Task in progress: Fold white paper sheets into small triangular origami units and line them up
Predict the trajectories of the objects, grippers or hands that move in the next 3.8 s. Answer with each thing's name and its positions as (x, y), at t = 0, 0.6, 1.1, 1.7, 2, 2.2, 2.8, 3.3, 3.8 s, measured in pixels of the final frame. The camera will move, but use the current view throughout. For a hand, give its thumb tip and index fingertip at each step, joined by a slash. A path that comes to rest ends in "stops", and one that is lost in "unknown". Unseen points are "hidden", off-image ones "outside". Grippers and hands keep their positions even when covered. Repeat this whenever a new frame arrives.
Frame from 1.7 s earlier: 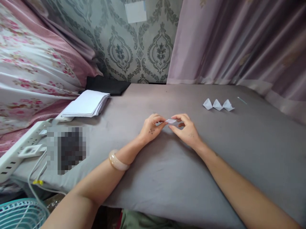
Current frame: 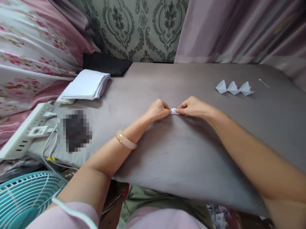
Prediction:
left hand: (170, 112)/(170, 115) (169, 113)/(168, 112) (169, 113)/(169, 113) (177, 116)/(174, 114) (179, 112)/(174, 115) (180, 112)/(173, 115) (172, 112)/(173, 112) (172, 114)/(173, 115) (163, 114)/(167, 112)
right hand: (175, 112)/(177, 115) (173, 115)/(179, 113) (175, 116)/(180, 112) (178, 114)/(180, 114) (179, 112)/(177, 111) (179, 111)/(179, 116) (175, 117)/(173, 113) (176, 114)/(172, 114) (183, 114)/(182, 113)

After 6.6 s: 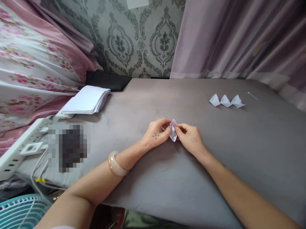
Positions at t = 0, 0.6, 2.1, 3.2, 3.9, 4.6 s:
white folded origami unit: (173, 130) (171, 132) (171, 125) (164, 120) (165, 125) (205, 101)
left hand: (170, 128)/(175, 124) (170, 127)/(175, 120) (172, 128)/(171, 128) (164, 122)/(163, 123) (165, 116)/(166, 120) (163, 119)/(165, 119)
right hand: (174, 126)/(171, 127) (173, 128)/(170, 128) (172, 128)/(174, 135) (172, 128)/(170, 123) (169, 132)/(166, 133) (208, 105)/(204, 105)

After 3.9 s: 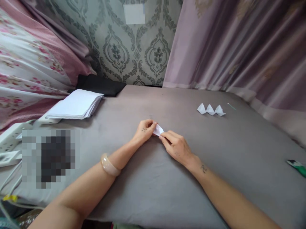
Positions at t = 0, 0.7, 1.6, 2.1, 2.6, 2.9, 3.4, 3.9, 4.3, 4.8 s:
white folded origami unit: (158, 130) (193, 109) stops
left hand: (158, 123)/(159, 127) (157, 125)/(158, 125) (157, 126)/(158, 126) (156, 128)/(157, 129) (83, 109)/(87, 107) (82, 112)/(76, 105) (84, 117)/(79, 106) (82, 115)/(79, 107) (81, 114)/(79, 108) (75, 110)/(75, 111)
right hand: (162, 138)/(159, 138) (196, 112)/(192, 113) (194, 113)/(193, 109) (171, 137)/(168, 135) stops

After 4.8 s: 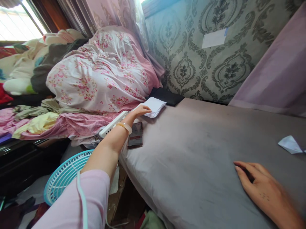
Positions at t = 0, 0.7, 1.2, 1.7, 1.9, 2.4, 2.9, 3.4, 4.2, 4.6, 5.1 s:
white paper sheet: (153, 105) (180, 105) (222, 156) (230, 165) (234, 164) (231, 154) (227, 155) (228, 155) (230, 155) (239, 155) (247, 161)
left hand: (151, 111)/(150, 112) (178, 110)/(178, 110) (234, 184)/(236, 188) (264, 206)/(257, 191) (224, 176)/(223, 154) (205, 153)/(201, 151) (202, 152)/(199, 143) (223, 163)/(226, 157) (224, 165)/(221, 161) (217, 160)/(218, 161) (220, 159)/(223, 161)
right hand: (238, 168)/(235, 165) (238, 168)/(233, 164) (246, 178)/(235, 161) (247, 187)/(231, 172) (243, 179)/(232, 171) (239, 165)/(244, 176) (243, 167)/(251, 179) (242, 168)/(249, 174) (247, 177)/(241, 175) (239, 175)/(238, 182) (241, 176)/(232, 173)

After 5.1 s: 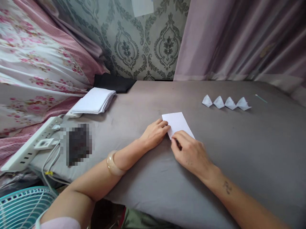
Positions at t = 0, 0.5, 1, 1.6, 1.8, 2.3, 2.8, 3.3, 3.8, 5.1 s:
white paper sheet: (177, 126) (176, 125) (174, 132) (175, 124) (174, 123) stops
left hand: (167, 130)/(170, 130) (166, 123)/(165, 123) (155, 133)/(164, 129) (164, 129)/(163, 132) (165, 127)/(162, 133) (163, 128)/(162, 132) (163, 128)/(162, 132) (164, 129)/(161, 132) (165, 132)/(173, 128) (166, 128)/(161, 123)
right hand: (178, 138)/(174, 138) (193, 131)/(192, 115) (188, 138)/(179, 132) (183, 127)/(185, 132) (182, 126)/(186, 132) (181, 127)/(187, 132) (180, 127)/(187, 132) (180, 127)/(187, 131) (180, 131)/(169, 127) (177, 127)/(178, 119)

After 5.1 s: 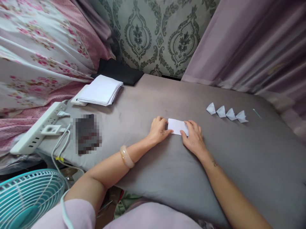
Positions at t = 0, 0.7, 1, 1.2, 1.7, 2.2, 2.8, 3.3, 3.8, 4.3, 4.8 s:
white paper sheet: (178, 127) (181, 127) (179, 123) (177, 121) (173, 122) (173, 121) (174, 122) (174, 122) (173, 121) (176, 122) (173, 127)
left hand: (172, 130)/(168, 124) (172, 127)/(174, 127) (174, 129)/(177, 126) (168, 125)/(170, 125) (166, 133)/(168, 132) (168, 129)/(167, 131) (168, 129)/(166, 131) (167, 128)/(172, 127) (165, 130)/(176, 128) (162, 120)/(162, 116) (165, 132)/(165, 117)
right hand: (182, 131)/(184, 122) (184, 130)/(188, 118) (190, 131)/(183, 129) (187, 132)/(180, 130) (183, 134)/(181, 134) (183, 129)/(184, 133) (181, 128)/(185, 134) (181, 130)/(185, 134) (183, 133)/(178, 130) (169, 138)/(169, 130) (178, 131)/(176, 126)

